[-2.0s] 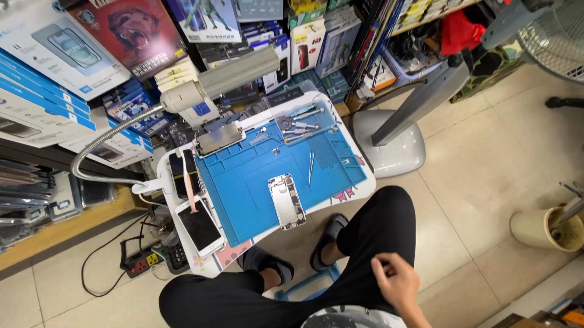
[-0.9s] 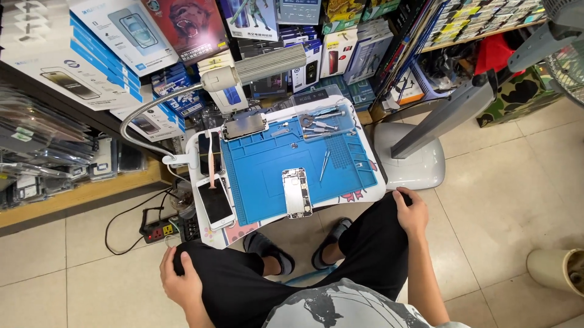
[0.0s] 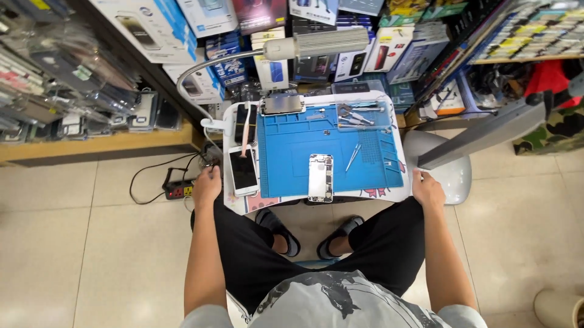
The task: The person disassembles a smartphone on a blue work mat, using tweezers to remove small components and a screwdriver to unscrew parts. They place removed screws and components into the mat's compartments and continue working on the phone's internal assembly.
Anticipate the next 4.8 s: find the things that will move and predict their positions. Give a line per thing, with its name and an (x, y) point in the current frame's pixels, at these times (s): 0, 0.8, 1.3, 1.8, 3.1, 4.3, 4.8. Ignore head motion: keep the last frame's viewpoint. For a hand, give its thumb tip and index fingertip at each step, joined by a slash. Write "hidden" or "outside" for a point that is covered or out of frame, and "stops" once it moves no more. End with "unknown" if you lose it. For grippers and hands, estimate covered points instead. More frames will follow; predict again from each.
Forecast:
left hand: (216, 166)/(210, 169) (228, 168)/(223, 167) (224, 165)/(222, 165) (185, 174)/(183, 172) (203, 172)/(200, 170) stops
right hand: (416, 169)/(421, 174) (433, 169)/(421, 176) (430, 158)/(428, 170) (442, 162)/(446, 162) (414, 167)/(414, 165) (422, 165)/(423, 161) (423, 167)/(422, 163)

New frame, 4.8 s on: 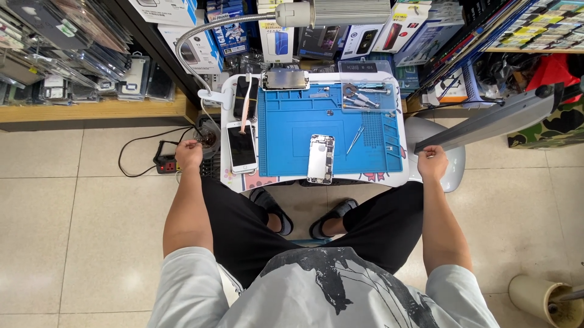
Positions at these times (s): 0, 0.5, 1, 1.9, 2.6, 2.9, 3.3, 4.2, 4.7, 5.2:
left hand: (199, 146)/(197, 144) (201, 146)/(200, 144) (206, 146)/(205, 142) (210, 146)/(209, 143) (214, 147)/(213, 145) (216, 148)/(215, 147) stops
right hand: (424, 155)/(424, 151) (427, 150)/(424, 148) (415, 140)/(415, 140) (422, 141)/(424, 141) (412, 143)/(406, 146) (412, 144)/(406, 147) (362, 213)/(352, 214) (329, 318)/outside (359, 322)/(273, 300) outside

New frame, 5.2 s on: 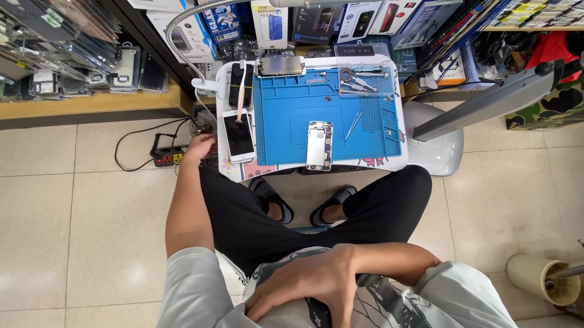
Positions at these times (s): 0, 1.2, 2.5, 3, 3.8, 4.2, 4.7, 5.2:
left hand: (214, 139)/(217, 137) (215, 140)/(218, 138) (212, 135)/(210, 131) (214, 135)/(212, 133) (216, 135)/(214, 131) (217, 134)/(217, 131) (225, 158)/(224, 157) (328, 148)/(330, 131)
right hand: outside/(249, 322) (368, 295)/(285, 277) outside (316, 276)/(268, 294) (292, 260)/(276, 278) (292, 264)/(275, 276) (315, 214)/(307, 217) (397, 105)/(398, 108)

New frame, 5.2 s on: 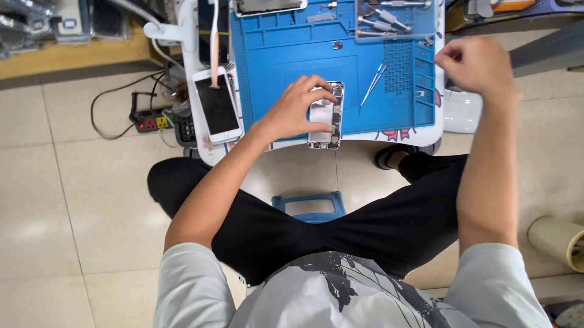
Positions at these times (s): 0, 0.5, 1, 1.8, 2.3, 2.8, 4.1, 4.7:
opened silver smartphone chassis: (326, 116) (326, 111) (323, 101) (323, 91) stops
small silver SIM tray: (420, 94) (420, 92) (419, 89) (339, 82) (336, 82) (336, 82) (334, 81) (330, 81)
left hand: (333, 130)/(336, 106) (327, 152)/(338, 95) (333, 138)/(323, 84) (332, 132)/(330, 71) (331, 131)/(331, 70) (331, 133)/(330, 69) (333, 133)/(332, 62) (331, 136)/(333, 64)
right hand: (438, 57)/(438, 61) (417, 85)/(432, 89) (417, 88)/(429, 92) (345, 83)/(342, 72) (341, 84)/(341, 74) (339, 82)/(341, 77) (338, 83)/(335, 73) (332, 80)/(333, 75)

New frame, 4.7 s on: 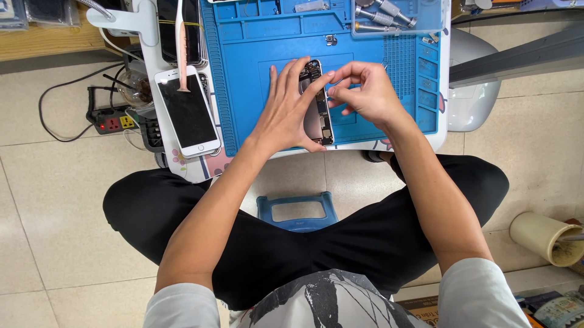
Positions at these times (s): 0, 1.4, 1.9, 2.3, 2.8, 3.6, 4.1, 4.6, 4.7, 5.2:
left hand: (325, 153)/(330, 73) (326, 152)/(327, 74) (325, 153)/(328, 75) (325, 148)/(333, 79) (328, 149)/(332, 85) (324, 151)/(322, 73) (324, 150)/(323, 73) (324, 150)/(320, 69) stops
right hand: (328, 91)/(329, 84) (329, 94)/(326, 82) (327, 97)/(324, 85) (346, 83)/(343, 72) (372, 81)/(375, 75) (343, 40)/(339, 32) (332, 38)/(330, 33) (333, 39)/(332, 36) (333, 40)/(332, 38) (335, 45)/(335, 41)

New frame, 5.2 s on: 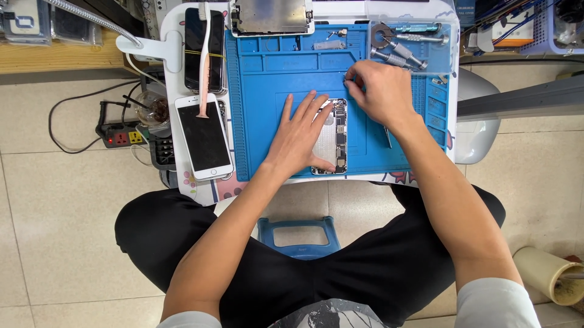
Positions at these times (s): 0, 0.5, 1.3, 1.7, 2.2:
small black camera module: (347, 80) (346, 105) (335, 112) (334, 107) (343, 104)
left hand: (335, 172)/(331, 104) (342, 131)/(339, 97) (333, 116)/(333, 115) (332, 112)/(333, 112) (330, 130)/(330, 110)
right hand: (350, 82)/(350, 78) (352, 107)/(350, 103) (345, 101)/(333, 107) (339, 110)/(333, 103) (350, 102)/(345, 100)

